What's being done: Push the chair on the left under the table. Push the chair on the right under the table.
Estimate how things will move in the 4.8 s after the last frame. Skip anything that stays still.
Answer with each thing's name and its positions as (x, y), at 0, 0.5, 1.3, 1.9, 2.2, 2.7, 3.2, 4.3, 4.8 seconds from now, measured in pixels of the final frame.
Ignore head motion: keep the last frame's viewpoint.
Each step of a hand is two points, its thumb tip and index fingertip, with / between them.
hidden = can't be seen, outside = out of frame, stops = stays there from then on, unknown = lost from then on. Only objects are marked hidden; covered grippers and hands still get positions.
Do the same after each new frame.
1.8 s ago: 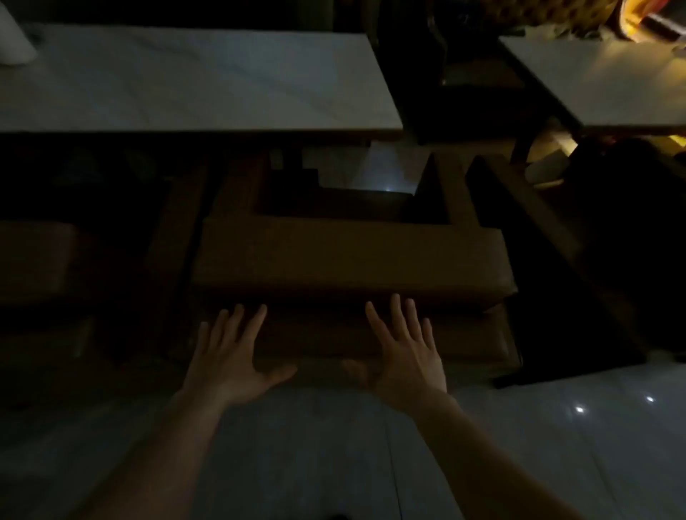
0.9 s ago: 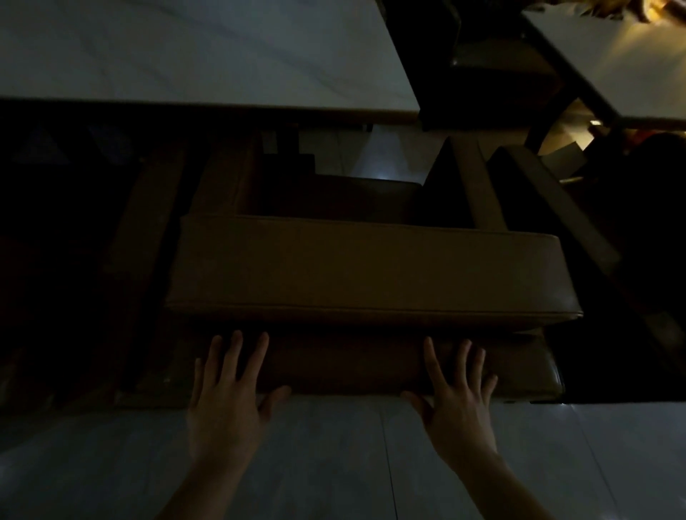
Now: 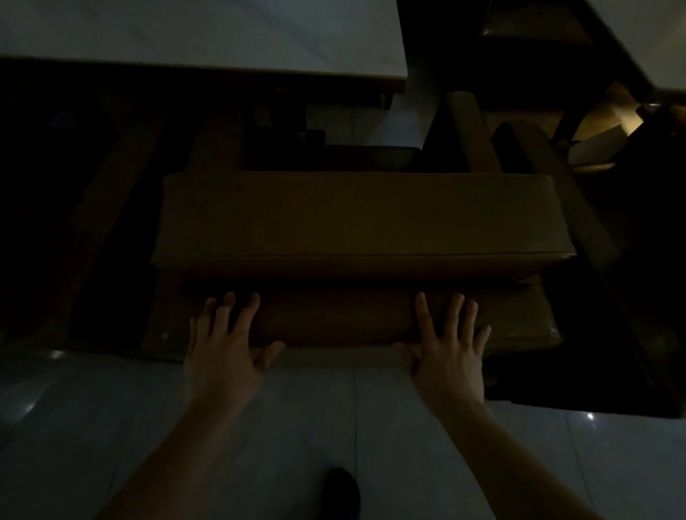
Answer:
brown leather armchair: (362, 220) (369, 235) (470, 245) stops
brown leather armchair: (638, 257) (638, 257) (638, 257) (638, 257) (638, 257) (638, 257) (638, 257) outside outside
left hand: (280, 340)/(252, 298) (278, 353)/(251, 306) (293, 440)/(273, 342) unknown
right hand: (398, 339)/(427, 294) (397, 355)/(430, 307) (489, 483)/(477, 420) unknown

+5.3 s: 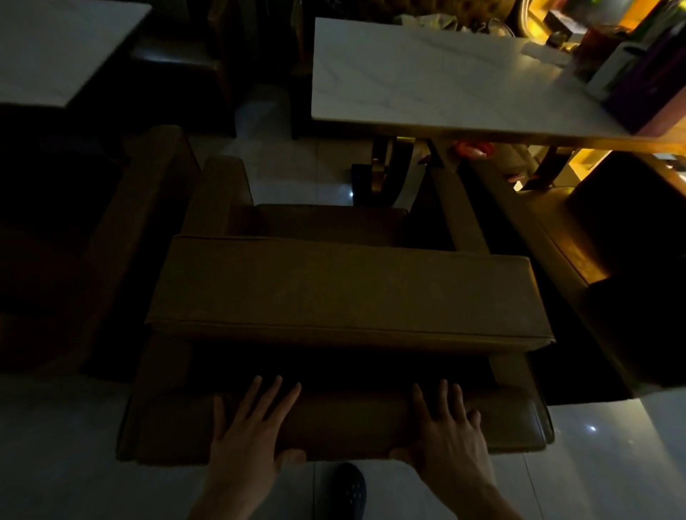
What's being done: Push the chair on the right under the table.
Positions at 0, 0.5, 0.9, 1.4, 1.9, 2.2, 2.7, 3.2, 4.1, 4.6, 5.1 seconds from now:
brown leather armchair: (352, 295) (346, 239) (343, 228) (483, 257) stops
brown leather armchair: (627, 257) (627, 257) (627, 257) (627, 257) (627, 257) (627, 257) (627, 257) (627, 257) outside outside outside
left hand: (308, 447)/(295, 380) (315, 357)/(303, 302) (326, 341)/(307, 293) (481, 485)/(425, 368) outside outside outside outside outside outside outside
right hand: (385, 450)/(415, 380) (385, 359)/(409, 306) (403, 342)/(415, 311) (636, 490)/(624, 432) outside outside outside outside outside outside outside

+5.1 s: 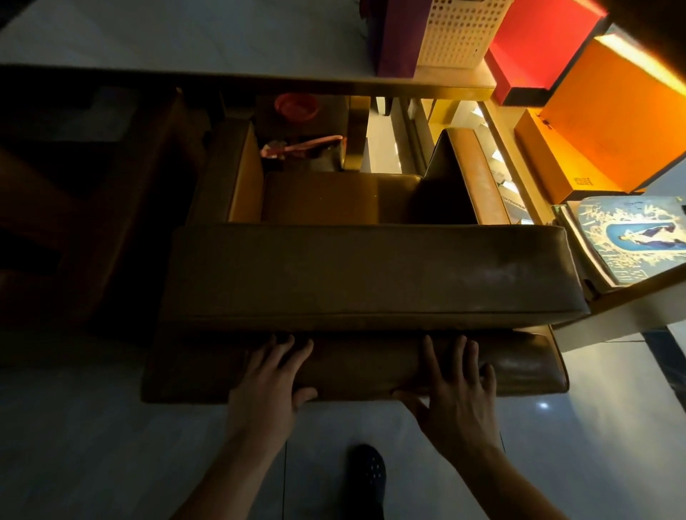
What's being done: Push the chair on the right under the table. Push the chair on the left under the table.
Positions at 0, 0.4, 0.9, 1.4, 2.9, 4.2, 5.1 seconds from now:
brown leather armchair: (59, 220) (59, 220) (59, 220) (59, 220) (59, 220) outside outside
brown leather armchair: (370, 276) (368, 217) (365, 197) (366, 211) (381, 218) stops
left hand: (318, 383)/(311, 336) (323, 309)/(314, 271) (326, 288)/(316, 252) (326, 297)/(317, 259) outside outside outside
right hand: (397, 387)/(430, 338) (393, 311)/(424, 267) (393, 286)/(421, 246) (395, 294)/(423, 253) outside outside outside

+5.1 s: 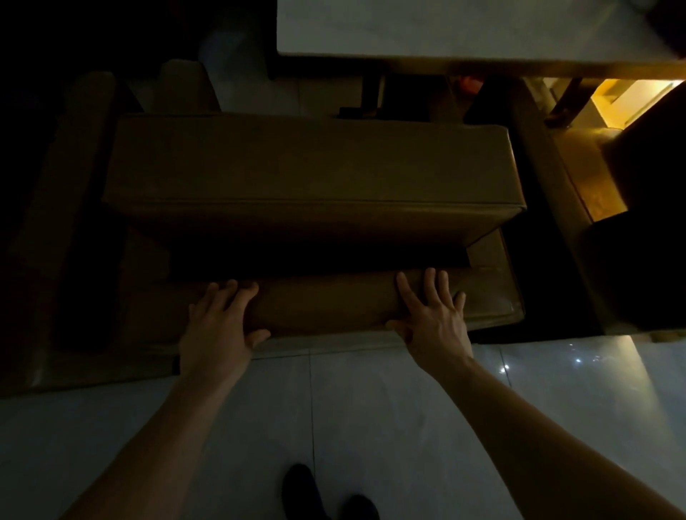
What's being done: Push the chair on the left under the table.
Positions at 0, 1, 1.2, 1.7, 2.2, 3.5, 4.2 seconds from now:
brown leather armchair: (38, 231) (38, 231) (38, 231) (38, 231) (38, 231) (38, 231) outside
brown leather armchair: (316, 177) (321, 214) stops
left hand: (266, 329)/(252, 283) (285, 381)/(258, 321) (294, 406)/(262, 330) outside/(226, 375) unknown
right hand: (389, 316)/(404, 269) (400, 366)/(416, 309) (432, 394)/(452, 322) (468, 510)/(480, 374) outside outside outside

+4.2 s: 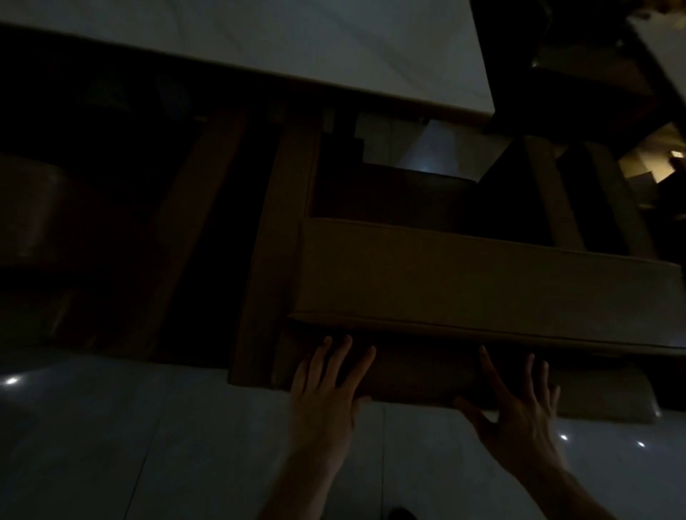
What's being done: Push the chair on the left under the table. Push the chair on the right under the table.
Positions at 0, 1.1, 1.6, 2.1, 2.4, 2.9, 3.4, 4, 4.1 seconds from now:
brown leather armchair: (482, 289) (462, 281) (460, 268) (466, 285) (462, 286) (421, 276) stops
left hand: (370, 405)/(369, 351) (337, 377)/(336, 340) (332, 360)/(330, 324) (331, 385)/(330, 349) (335, 386)/(332, 341) (538, 442)/(490, 365) outside outside outside
right hand: (459, 396)/(484, 348) (470, 398)/(460, 369) (460, 383)/(455, 357) (469, 404)/(462, 374) (462, 407)/(469, 362) (662, 467)/(649, 403) outside outside outside

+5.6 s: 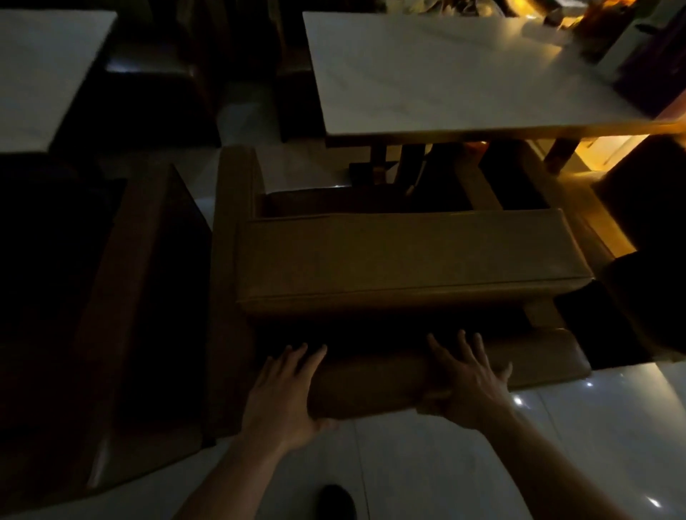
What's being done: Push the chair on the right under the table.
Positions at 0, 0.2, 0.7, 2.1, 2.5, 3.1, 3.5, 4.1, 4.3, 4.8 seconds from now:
brown leather armchair: (407, 266) (414, 261) (401, 287) (380, 283) (378, 283) (369, 299) stops
left hand: (341, 417)/(322, 339) (337, 410)/(316, 343) (305, 456)/(284, 384) (285, 442)/(264, 374) (285, 443)/(262, 377) (256, 497)/(228, 413) outside/(264, 487) outside outside outside
right hand: (413, 406)/(432, 330) (410, 405)/(429, 334) (381, 447)/(403, 370) (364, 434)/(384, 361) (364, 435)/(383, 363) (383, 461)/(395, 383) outside/(489, 458) outside outside outside

